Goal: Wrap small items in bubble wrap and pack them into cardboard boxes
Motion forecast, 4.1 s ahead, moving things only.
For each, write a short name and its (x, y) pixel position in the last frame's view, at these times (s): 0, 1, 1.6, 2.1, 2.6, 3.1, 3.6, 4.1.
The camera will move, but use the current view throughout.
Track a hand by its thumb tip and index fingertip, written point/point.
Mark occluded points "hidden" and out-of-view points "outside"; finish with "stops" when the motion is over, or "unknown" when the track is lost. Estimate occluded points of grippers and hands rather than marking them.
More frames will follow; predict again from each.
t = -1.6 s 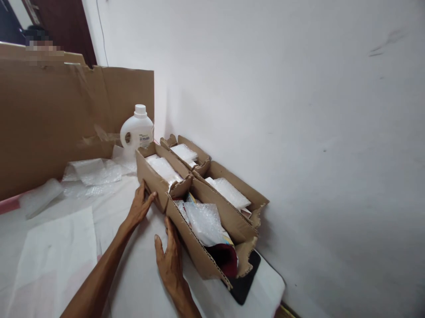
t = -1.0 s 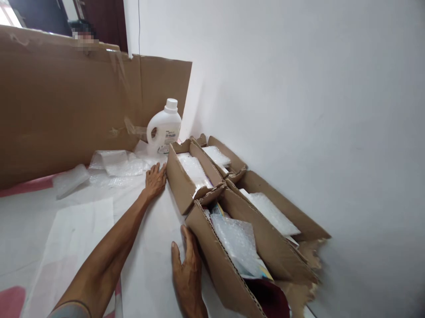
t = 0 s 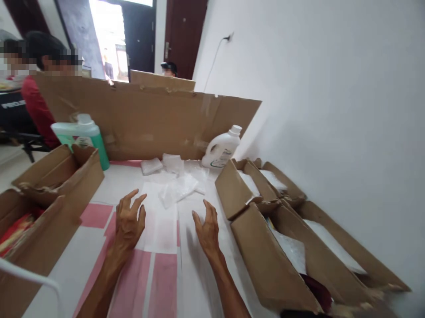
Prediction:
small cardboard box with reddish-brown packets: (66, 179) (107, 182) (169, 218) (170, 231) stops
clear bubble wrap sheet: (178, 190) (200, 186) (259, 294) outside outside outside outside outside
left hand: (141, 206)/(145, 195) (105, 185)/(107, 182) (158, 233)/(166, 228) outside outside outside outside/(158, 317) outside/(158, 307)
right hand: (195, 212)/(203, 200) (209, 189)/(207, 190) (292, 302)/(274, 286) outside outside/(221, 311) outside outside/(147, 317) outside/(204, 283)

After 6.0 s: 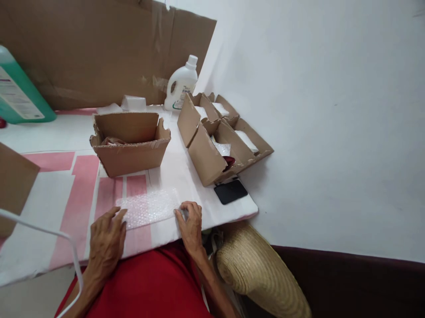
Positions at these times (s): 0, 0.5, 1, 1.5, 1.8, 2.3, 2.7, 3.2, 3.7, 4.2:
clear bubble wrap sheet: (147, 208) (146, 207) (145, 208) (147, 210) (149, 210) (146, 214) (143, 222) (151, 216) (152, 214) (154, 213)
left hand: (124, 224)/(127, 212) (129, 235)/(145, 223) (128, 234)/(145, 222) (117, 214)/(114, 205) (125, 209)/(121, 212) (126, 216)/(115, 218) (122, 252)/(123, 227) (138, 230)/(137, 225) (142, 238)/(145, 226) (138, 230)/(144, 225)
right hand: (180, 209)/(179, 210) (169, 217)/(164, 205) (156, 226)/(165, 202) (142, 236)/(138, 223) (136, 235)/(140, 229) (141, 231)/(141, 233) (156, 241)/(147, 241) (165, 233)/(162, 237) (166, 233)/(163, 232) (167, 228)/(163, 224)

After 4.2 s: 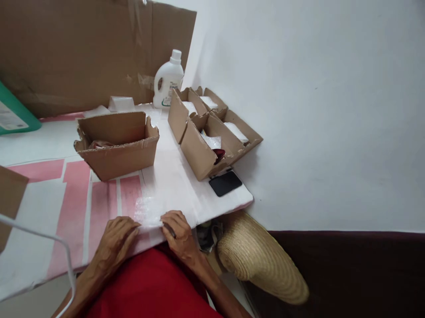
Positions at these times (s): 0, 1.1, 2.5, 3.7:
small cardboard box with reddish-brown packets: (117, 145) (117, 145) (117, 145) (165, 142)
clear bubble wrap sheet: (150, 213) (152, 212) (166, 116) (166, 116)
left hand: (135, 231)/(140, 226) (144, 223)/(150, 209) (91, 171)/(75, 160) (142, 135)/(135, 131)
right hand: (164, 226)/(159, 222) (155, 223)/(153, 207) (164, 130)/(160, 132) (165, 184)/(177, 166)

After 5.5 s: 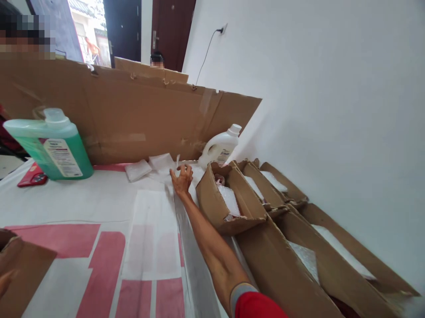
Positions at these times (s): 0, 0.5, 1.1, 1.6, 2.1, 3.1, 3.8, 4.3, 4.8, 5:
cardboard box with bright red packets: hidden hidden (92, 275) (153, 270) stops
clear bubble wrap sheet: (189, 175) (181, 175) (192, 194) outside outside outside outside outside outside outside
right hand: (170, 171)/(175, 168) (166, 169)/(165, 168) (221, 209)/(211, 203) outside outside outside outside outside outside outside

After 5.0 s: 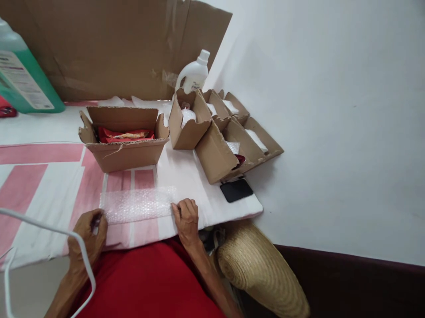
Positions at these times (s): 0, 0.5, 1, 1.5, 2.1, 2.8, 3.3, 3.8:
clear bubble wrap sheet: (139, 205) (138, 203) (138, 204) (140, 204) (146, 203) (155, 208) (156, 200) (158, 199)
left hand: (104, 218)/(102, 211) (121, 223)/(125, 211) (131, 228)/(138, 216) (132, 228)/(141, 217) (125, 231)/(132, 221) (142, 236)/(148, 225) (146, 219)/(142, 201) (143, 225)/(154, 219)
right hand: (175, 203)/(176, 211) (174, 202)/(177, 211) (158, 215)/(156, 205) (143, 226)/(139, 216) (156, 214)/(153, 217) (169, 230)/(162, 230) (169, 219)/(168, 226) (165, 226)/(167, 208)

